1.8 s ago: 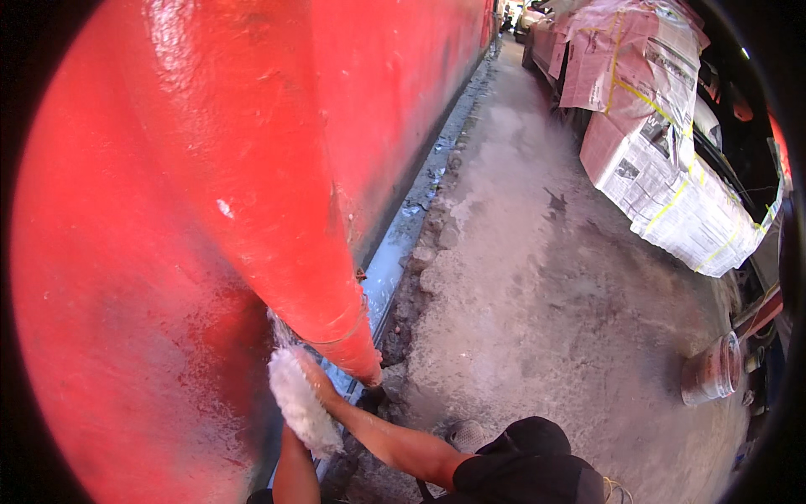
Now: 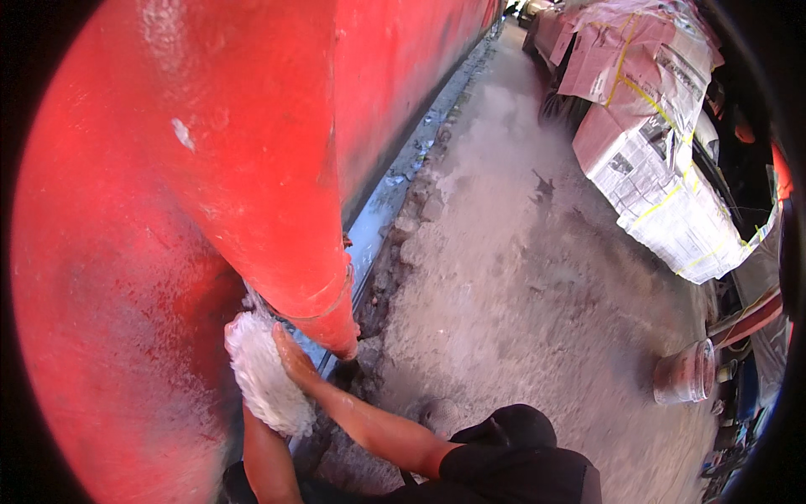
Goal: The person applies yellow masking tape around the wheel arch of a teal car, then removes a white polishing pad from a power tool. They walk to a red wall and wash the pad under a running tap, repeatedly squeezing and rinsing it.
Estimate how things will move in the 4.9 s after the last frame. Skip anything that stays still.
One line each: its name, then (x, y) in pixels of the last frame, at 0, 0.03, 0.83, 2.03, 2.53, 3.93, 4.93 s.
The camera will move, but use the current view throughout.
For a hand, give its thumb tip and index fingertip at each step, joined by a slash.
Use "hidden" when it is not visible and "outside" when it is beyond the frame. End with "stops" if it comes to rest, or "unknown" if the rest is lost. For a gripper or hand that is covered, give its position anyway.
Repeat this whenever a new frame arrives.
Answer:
white wool polishing pad: (268, 375) (270, 377) (281, 365) (280, 345) (235, 362) (281, 365) (290, 356)
left hand: (242, 328)/(249, 322) (240, 328)/(247, 322) (260, 344)/(232, 347) (265, 341)/(292, 346) (224, 334)/(247, 330) (246, 322)/(266, 320) (245, 334)/(278, 319)
right hand: (278, 326)/(278, 320) (279, 325)/(278, 320) (288, 347)/(290, 334) (265, 361)/(276, 339) (268, 337)/(259, 344) (282, 309)/(279, 303) (290, 304)/(282, 309)

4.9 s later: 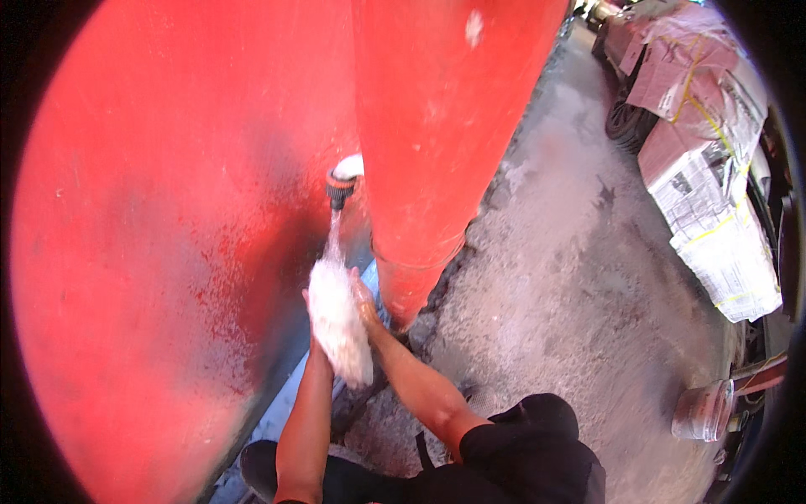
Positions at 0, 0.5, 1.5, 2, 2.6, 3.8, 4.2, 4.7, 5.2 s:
white wool polishing pad: (339, 321) (331, 348) (337, 338) (333, 355) (340, 346) (341, 340) (343, 340) (324, 353) (335, 331)
left hand: (297, 294)/(333, 283) (308, 304)/(331, 302) (299, 280)/(313, 278) (323, 303)/(341, 307) (311, 288)/(314, 296) (306, 284)/(322, 286) (307, 287)/(316, 284) (313, 308)/(339, 306) (298, 280)/(303, 284)
right hand: (348, 269)/(336, 274) (312, 289)/(313, 289) (328, 289)/(322, 294) (326, 290)/(319, 291) (330, 303)/(316, 306) (326, 292)/(328, 286) (327, 302)/(320, 300) (324, 281)/(324, 276) (331, 297)/(320, 303)

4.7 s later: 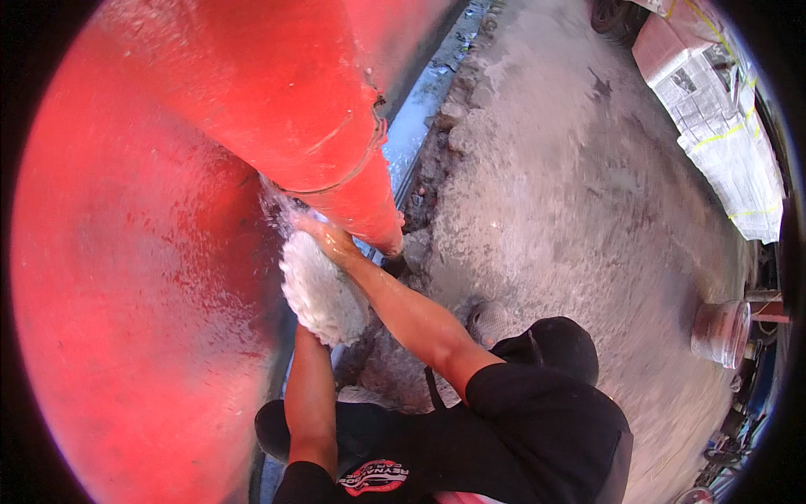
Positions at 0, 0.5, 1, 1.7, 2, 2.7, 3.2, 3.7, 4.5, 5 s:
white wool polishing pad: (322, 290) (331, 264) (337, 235) (326, 257) (304, 257) (285, 270) (293, 294) (294, 275) (306, 272) (302, 276)
left hand: (303, 245)/(331, 236) (284, 219)/(293, 220) (339, 213)/(323, 197) (298, 256)/(290, 255) (287, 262)/(279, 257) (269, 284)/(263, 263) (270, 275)/(299, 256) (274, 256)/(301, 241) (287, 261)/(312, 249) (287, 253)/(311, 243)
right hand: (308, 213)/(311, 208) (317, 229)/(310, 237) (344, 249)/(341, 232) (360, 252)/(342, 242) (317, 250)/(340, 220) (310, 215)/(308, 228) (300, 218)/(295, 224) (308, 231)/(313, 234) (305, 202)/(307, 192) (301, 219)/(306, 201)

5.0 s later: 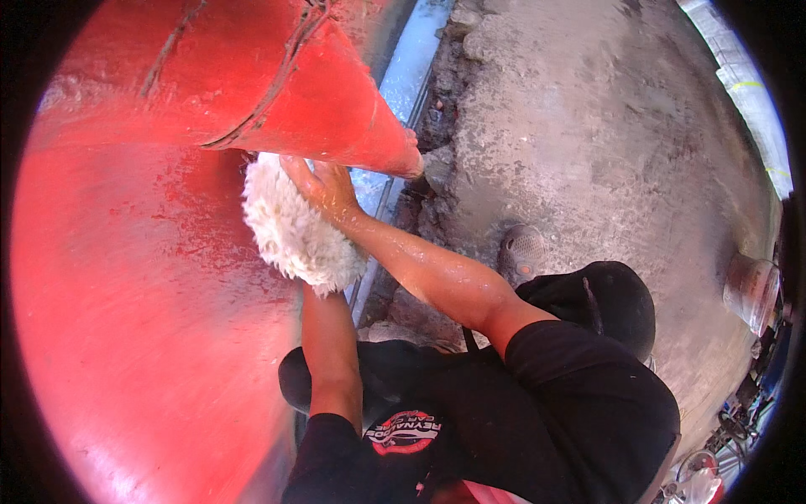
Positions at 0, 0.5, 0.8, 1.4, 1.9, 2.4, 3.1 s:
white wool polishing pad: (300, 227) (309, 233) (311, 222) (320, 218) (315, 217) (332, 209) (306, 227)
left hand: (280, 205)/(306, 188) (273, 189)/(298, 174) (272, 200)/(295, 185) (292, 206)/(314, 192) (249, 178)/(267, 159) (288, 199)/(306, 188) (269, 189)/(283, 178)
right hand: (286, 167)/(289, 146) (313, 165)/(313, 167) (312, 162)/(315, 151) (308, 161)/(303, 153) (318, 192)/(320, 193) (318, 156)/(323, 148) (302, 178)/(315, 162)

